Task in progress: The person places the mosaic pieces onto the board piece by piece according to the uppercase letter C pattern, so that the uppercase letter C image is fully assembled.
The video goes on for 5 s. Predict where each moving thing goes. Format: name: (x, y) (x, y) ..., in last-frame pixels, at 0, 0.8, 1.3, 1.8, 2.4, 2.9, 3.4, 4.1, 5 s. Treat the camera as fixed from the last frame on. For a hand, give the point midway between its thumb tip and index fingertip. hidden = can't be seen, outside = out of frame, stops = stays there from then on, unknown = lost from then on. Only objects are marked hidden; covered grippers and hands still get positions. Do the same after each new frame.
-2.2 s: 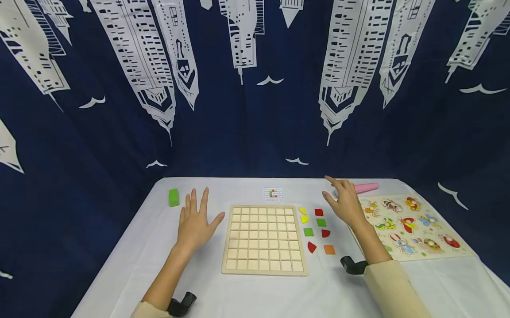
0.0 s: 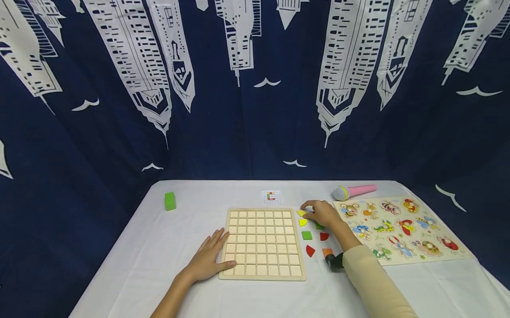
yellow quarter-circle piece: (302, 213) (283, 209) (269, 221) stops
red square piece: (316, 215) (316, 215) (316, 215) (316, 215) (316, 215) (317, 215) (303, 207) (260, 210) (260, 222)
right hand: (308, 213) (289, 210) (275, 222) (276, 219) (321, 210) (325, 215) (310, 209) (267, 210) (267, 222)

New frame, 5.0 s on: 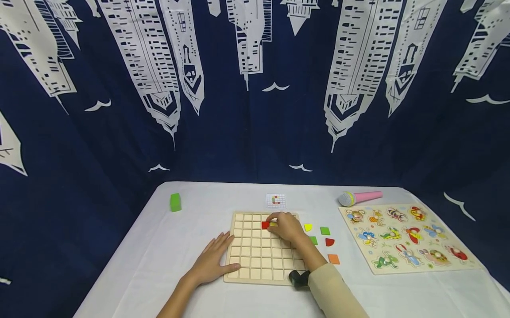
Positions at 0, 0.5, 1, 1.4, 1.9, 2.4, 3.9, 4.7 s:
yellow quarter-circle piece: (308, 227) (308, 227) (308, 227) (308, 225) (309, 224) (309, 224) (280, 212) (257, 223)
right hand: (273, 225) (301, 220) (311, 227) (314, 225) (314, 226) (313, 225) (288, 213) (264, 223)

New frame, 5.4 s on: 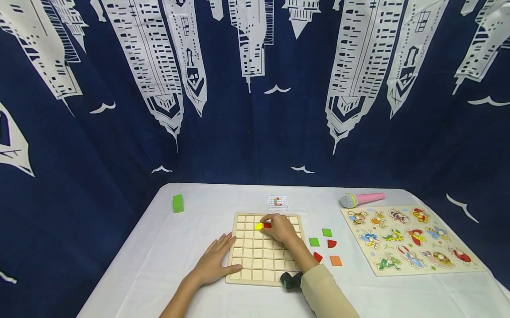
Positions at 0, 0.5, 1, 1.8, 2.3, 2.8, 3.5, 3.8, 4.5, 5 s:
green square piece: (327, 232) (327, 232) (327, 232) (312, 222) (273, 223) (259, 234) stops
right hand: (266, 226) (298, 214) (333, 229) (319, 224) (280, 224) (266, 233) (272, 231) (295, 231) (319, 240) (314, 235)

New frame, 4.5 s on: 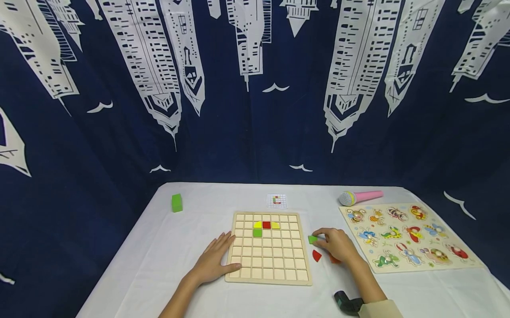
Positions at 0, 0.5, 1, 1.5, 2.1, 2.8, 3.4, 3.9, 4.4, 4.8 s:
green square piece: (313, 239) (307, 233) (272, 229) (258, 240) stops
red quarter-circle piece: (316, 255) (316, 255) (316, 255) (316, 255) (316, 255) (316, 255) (316, 255) (317, 253) (290, 243) (261, 245)
right hand: (318, 238) (313, 233) (278, 230) (263, 239) (262, 241) (297, 234) (319, 255) (324, 254) (297, 245) (268, 247)

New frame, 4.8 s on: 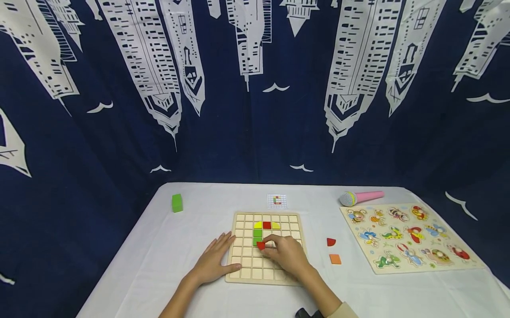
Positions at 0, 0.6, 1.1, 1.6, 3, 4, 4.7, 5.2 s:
orange square piece: (335, 259) (335, 259) (335, 259) (335, 259) (335, 259) (280, 250) (268, 251) (268, 252)
right hand: (268, 248) (264, 251) (264, 251) (279, 249) (343, 260) (288, 251) (276, 251) (303, 248)

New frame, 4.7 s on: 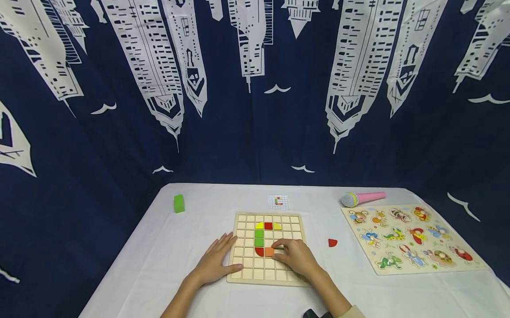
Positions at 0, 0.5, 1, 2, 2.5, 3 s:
red quarter-circle piece: (332, 242) (332, 242) (333, 242) (301, 242) (280, 250) (279, 251)
right hand: (277, 252) (304, 248) (338, 242) (305, 243) (284, 252) (283, 252)

